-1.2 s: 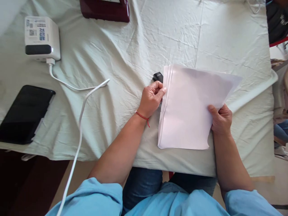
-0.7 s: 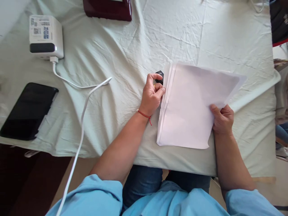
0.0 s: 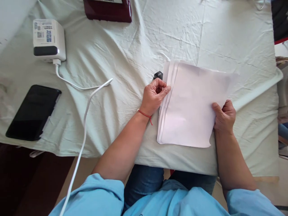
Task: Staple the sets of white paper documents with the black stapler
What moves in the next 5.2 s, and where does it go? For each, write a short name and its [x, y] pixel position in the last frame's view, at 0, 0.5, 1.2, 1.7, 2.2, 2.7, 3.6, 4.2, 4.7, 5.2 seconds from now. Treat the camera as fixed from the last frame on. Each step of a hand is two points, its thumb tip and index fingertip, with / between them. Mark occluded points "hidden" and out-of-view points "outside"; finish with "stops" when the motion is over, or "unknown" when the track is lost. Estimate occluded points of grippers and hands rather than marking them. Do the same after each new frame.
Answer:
stack of white paper documents: [193, 104] [191, 103] [190, 101] [190, 102] [191, 102] [189, 104] [188, 103] [176, 63] [219, 76] [223, 93]
left hand: [175, 86]/[165, 89] [169, 82]/[162, 84] [174, 85]/[160, 90] [170, 82]/[160, 92] [174, 86]/[166, 94] [171, 84]/[163, 94] [172, 87]/[170, 86] [146, 73]/[157, 73] [161, 78]/[155, 69] [175, 92]/[169, 88]
right hand: [212, 103]/[217, 102] [215, 101]/[215, 101] [214, 101]/[216, 105] [215, 100]/[215, 105] [217, 101]/[218, 109] [216, 100]/[217, 103] [217, 100]/[218, 103] [218, 113]/[209, 108] [232, 110]/[253, 101] [234, 121]/[245, 114]

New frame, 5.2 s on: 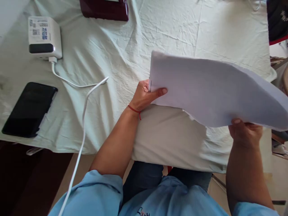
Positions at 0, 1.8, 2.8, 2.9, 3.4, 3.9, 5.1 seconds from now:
stack of white paper documents: [216, 91] [197, 114] [199, 120] [200, 123] [203, 126] [203, 123] [209, 123]
black stapler: [154, 75] [154, 75] [164, 85] [164, 86] [165, 86] [164, 85] [164, 89]
left hand: [170, 90]/[164, 87] [173, 104]/[165, 110] [169, 90]/[171, 83] [169, 90]/[171, 84] [166, 95]/[172, 85] [162, 95]/[174, 86] [175, 100]/[170, 80]
right hand: [227, 118]/[238, 112] [215, 113]/[217, 102] [207, 106]/[206, 108] [206, 106]/[206, 108] [208, 106]/[206, 108] [210, 104]/[208, 106] [224, 117]/[225, 114]

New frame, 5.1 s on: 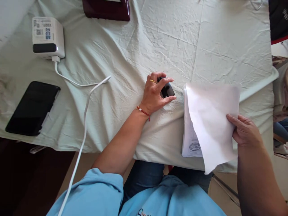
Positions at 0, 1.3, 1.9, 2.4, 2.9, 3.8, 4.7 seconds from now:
stack of white paper documents: [211, 123] [190, 106] [189, 103] [190, 102] [190, 104] [188, 104] [184, 100]
black stapler: [166, 88] [161, 62] stops
left hand: [177, 99]/[172, 80] [176, 91]/[166, 92] [169, 80]/[160, 83] [166, 79]/[162, 84] [170, 83]/[166, 88] [168, 78]/[161, 86] [161, 79]/[161, 67]
right hand: [225, 116]/[226, 114] [208, 102]/[212, 98] [208, 101]/[209, 101] [208, 100]/[208, 100] [208, 100]/[207, 100] [210, 99]/[211, 99] [212, 98]/[216, 101]

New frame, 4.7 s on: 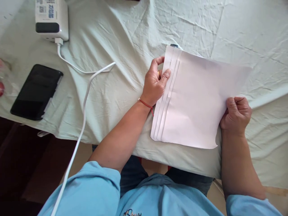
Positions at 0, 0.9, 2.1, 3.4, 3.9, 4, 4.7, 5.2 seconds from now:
stack of white paper documents: [194, 98] [195, 101] [211, 62] [224, 98] [225, 75] [220, 83] [199, 122] [196, 116]
right hand: [229, 98]/[232, 102] [228, 98]/[230, 101] [216, 107]/[233, 102] unknown

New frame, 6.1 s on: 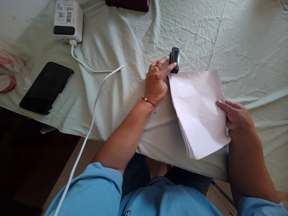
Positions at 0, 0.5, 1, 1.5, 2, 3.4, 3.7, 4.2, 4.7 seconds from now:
stack of white paper documents: [199, 112] [200, 112] [206, 121] [211, 109] [205, 111] [199, 110] [200, 109] [201, 110] [197, 109]
black stapler: [175, 61] [174, 62] [177, 70] [181, 64] stops
left hand: [167, 76]/[175, 64] [171, 79]/[180, 71] [169, 75]/[177, 73] [183, 72]/[176, 86] [190, 92]/[174, 92] [188, 86]/[173, 84] [183, 80]/[175, 77] [189, 88]/[177, 88] [185, 78]/[178, 71]
right hand: [212, 103]/[214, 102] [213, 104]/[214, 103] [221, 115]/[220, 113] [229, 113]/[228, 111] [229, 111]/[230, 110] [227, 109]/[230, 111] [230, 109]/[233, 113] [230, 109]/[232, 113] [229, 109]/[230, 109]

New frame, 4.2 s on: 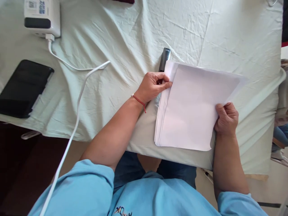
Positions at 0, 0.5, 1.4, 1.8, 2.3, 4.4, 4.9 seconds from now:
stack of white paper documents: [191, 106] [187, 105] [189, 107] [187, 105] [186, 106] [219, 104] [201, 70]
left hand: [178, 84]/[167, 85] [174, 75]/[167, 68] [181, 85]/[167, 90] [176, 78]/[170, 88] [179, 84]/[172, 88] [171, 84]/[165, 81] [173, 90]/[169, 83]

